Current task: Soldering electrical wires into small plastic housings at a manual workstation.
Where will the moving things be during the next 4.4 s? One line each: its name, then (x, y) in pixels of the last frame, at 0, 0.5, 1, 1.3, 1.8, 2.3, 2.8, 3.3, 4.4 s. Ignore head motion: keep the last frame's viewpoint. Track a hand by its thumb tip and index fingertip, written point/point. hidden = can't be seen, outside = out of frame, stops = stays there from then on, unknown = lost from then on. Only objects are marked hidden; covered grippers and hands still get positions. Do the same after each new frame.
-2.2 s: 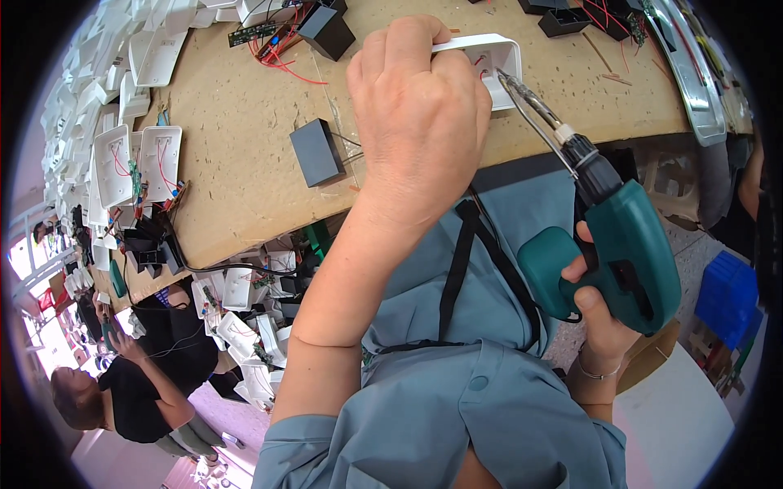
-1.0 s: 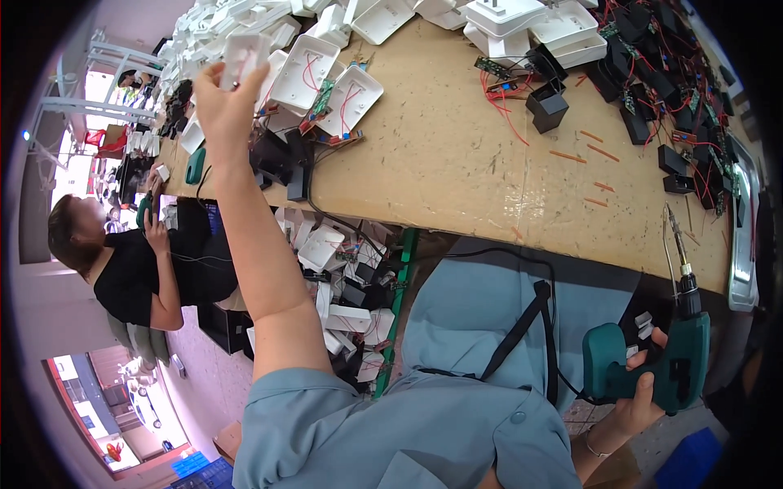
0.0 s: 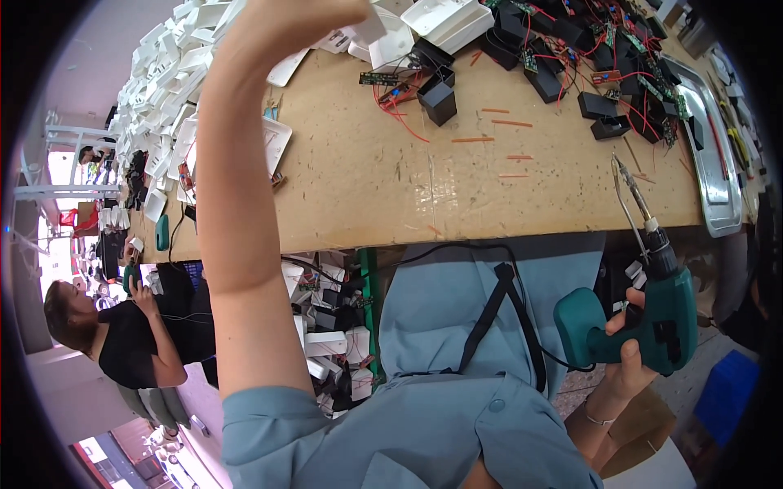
white plastic housing: (367, 22) (525, 170) (517, 170) stops
black box with wired circuit board: (431, 55) (431, 55) (420, 45) (413, 39) (391, 10) (404, 63) stops
black box with wired circuit board: hidden hidden hidden hidden hidden (322, 118) (331, 141) (353, 121) (368, 137)
left hand: (373, 5)/outside (485, 208)/(498, 157) (425, 57)/(439, 23) outside outside (303, 127)/(314, 126) (321, 125)/(313, 115) (327, 97)/(327, 87) (345, 78)/(344, 78)

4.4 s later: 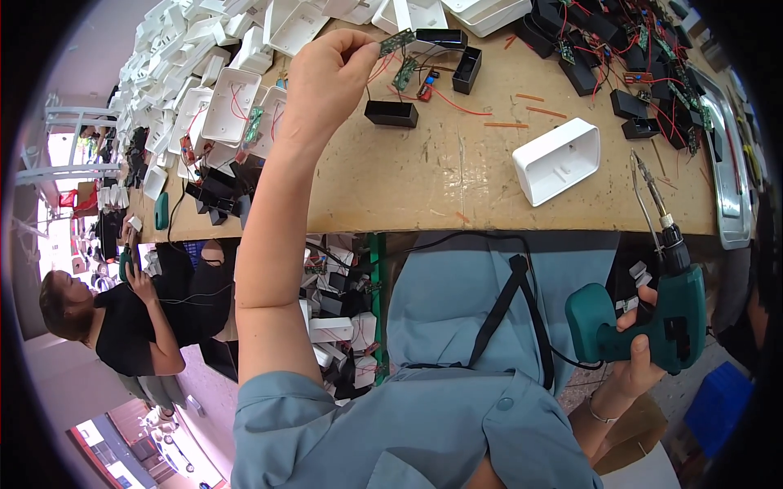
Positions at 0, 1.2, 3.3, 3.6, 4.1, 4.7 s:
black box with wired circuit board: (391, 114) (393, 105) (378, 98) (385, 97) (388, 89) (388, 89)
left hand: (371, 49)/(369, 50) (357, 43)/(361, 47) (359, 44)/(355, 44) (375, 57)/(381, 34) (382, 40)/(382, 38) (427, 97)/(444, 88)

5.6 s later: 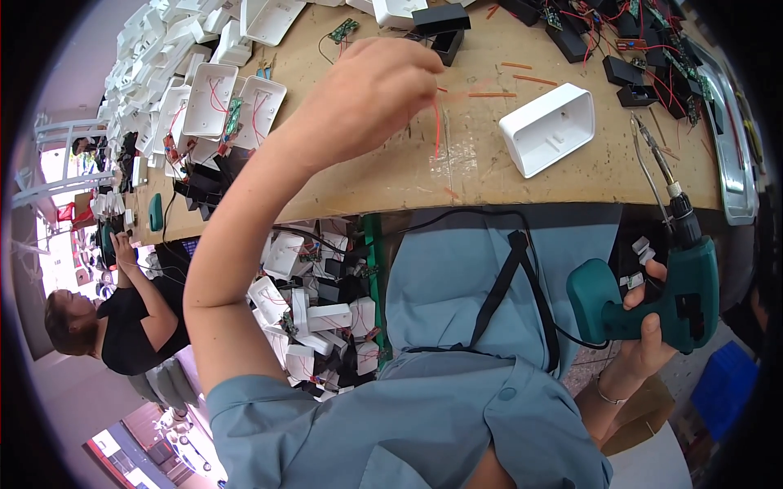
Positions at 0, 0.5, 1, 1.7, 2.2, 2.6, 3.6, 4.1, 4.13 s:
green soldering gun: (675, 293) (674, 243) (631, 210) (648, 201) (634, 166) (662, 208) (656, 231) (647, 330) (644, 328)
black box with wired circuit board: (440, 20) (354, 64) (389, 165) (405, 168) (402, 163) (408, 165) (424, 168) (522, 192) (522, 192)
left hand: (418, 104)/(427, 95) outside (513, 175)/(515, 167) (531, 181)/(533, 179) (522, 161)/(522, 155) (541, 184)/(538, 184) (547, 212)/(553, 208) (523, 124)/(521, 118) (526, 126)/(523, 119)
right hand: (652, 316)/(679, 261) (684, 270)/(673, 202) (648, 248)/(606, 163) (661, 224)/(623, 155) (661, 171)/(611, 114) (635, 240)/(644, 164) (596, 235)/(637, 198) (608, 348)/(639, 296) (602, 349)/(634, 298)

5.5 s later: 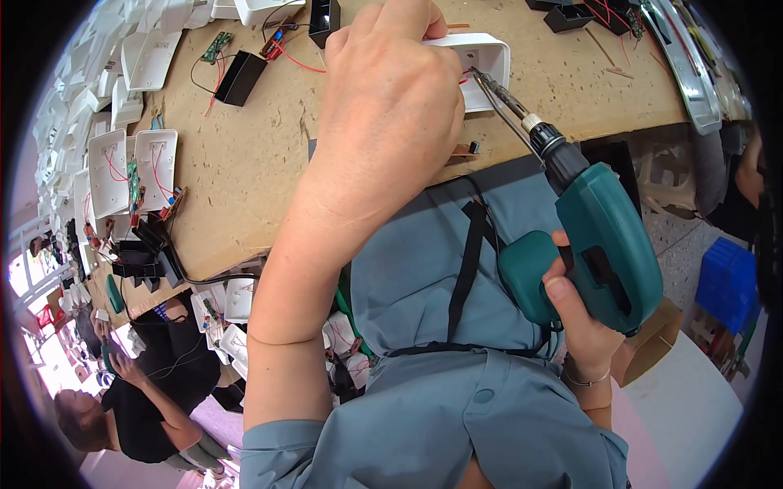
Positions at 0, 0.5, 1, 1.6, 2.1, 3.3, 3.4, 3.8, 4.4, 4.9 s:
green soldering gun: (599, 244) (600, 242) (599, 244) (603, 248) (602, 250) (654, 264) (653, 264) (652, 264) (642, 272) (618, 266)
white plastic housing: hidden (464, 73) (471, 73) (473, 72) (470, 72) (440, 74) (440, 74) (440, 74) (460, 71) (464, 73)
black box with wired circuit board: hidden (306, 154) (312, 151) (315, 150) (313, 152) (314, 154) (311, 151) (310, 189) (314, 189) (317, 171)
right hand: (548, 289)/(571, 231) (548, 285)/(567, 245) (541, 284)/(567, 247) (548, 297)/(577, 228) (546, 288)/(561, 263) (613, 293)/(641, 225) (612, 292)/(639, 223) (609, 291)/(637, 225) (599, 307)/(626, 236) (569, 306)/(596, 242)

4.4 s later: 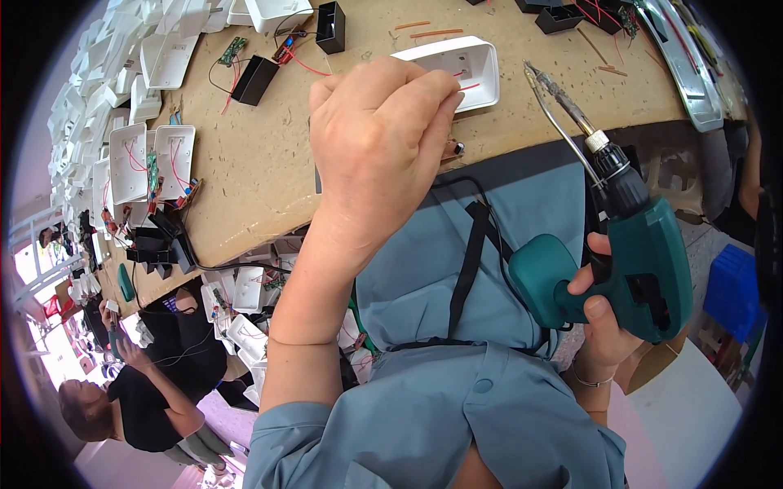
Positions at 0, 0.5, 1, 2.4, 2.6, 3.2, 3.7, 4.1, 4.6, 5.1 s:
green soldering gun: (636, 263) (613, 258) (602, 245) (599, 219) (601, 217) (601, 224) stops
black box with wired circuit board: (319, 178) (323, 163) (325, 164) (334, 163) stops
left hand: (446, 105)/(445, 95) (443, 80)/(434, 72) (431, 72)/(426, 76) (440, 78)/(432, 81) (438, 78)/(430, 81) (438, 72)/(433, 65) stops
right hand: (592, 297)/(620, 228) (563, 297)/(591, 234) (554, 282)/(580, 218) (554, 253)/(577, 207) (552, 250)/(577, 210) (547, 259)/(585, 205) (549, 256)/(586, 203) (550, 257)/(584, 206) (545, 262)/(584, 205) (548, 261)/(580, 218)

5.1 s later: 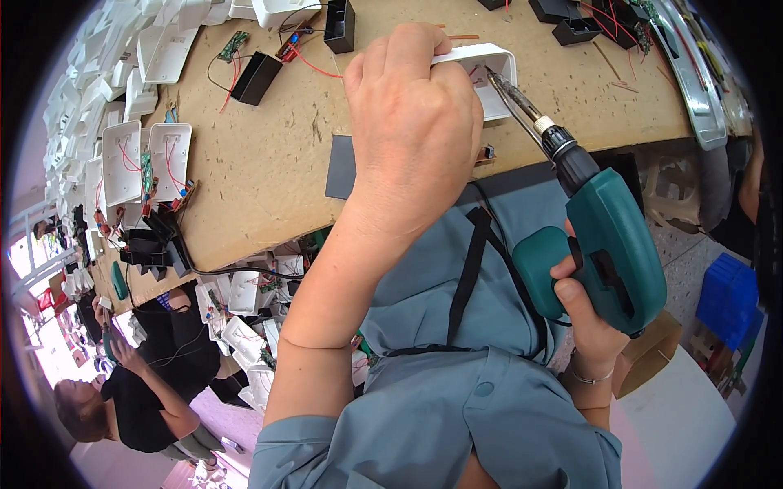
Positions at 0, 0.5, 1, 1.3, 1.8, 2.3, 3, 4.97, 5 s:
green soldering gun: (608, 247) (606, 249) (665, 282) (667, 260) (662, 255) (657, 256) (658, 244) (657, 253) (657, 253)
white plastic housing: (475, 81) (474, 79) (265, 75) (52, 245) (89, 166) (85, 178) stops
white plastic housing: hidden hidden hidden hidden hidden outside (183, 38) (433, 70) (433, 70)
black box with wired circuit board: (340, 166) (340, 166) (349, 159) (144, 255) (141, 247) stops
left hand: (454, 79)/(449, 73) (458, 87)/(449, 84) (252, 96)/(261, 88) (45, 260)/(48, 236) (81, 170)/(76, 175) outside/(192, 1) (156, 62)/(147, 35) (290, 62)/(298, 50) (292, 60)/(298, 50)
right hand: (553, 279)/(587, 237) (553, 280)/(592, 231) (631, 315)/(656, 241) (642, 294)/(667, 225) (640, 286)/(664, 218) (636, 286)/(661, 222) (637, 272)/(663, 208) (633, 283)/(658, 213) (633, 283)/(658, 213)

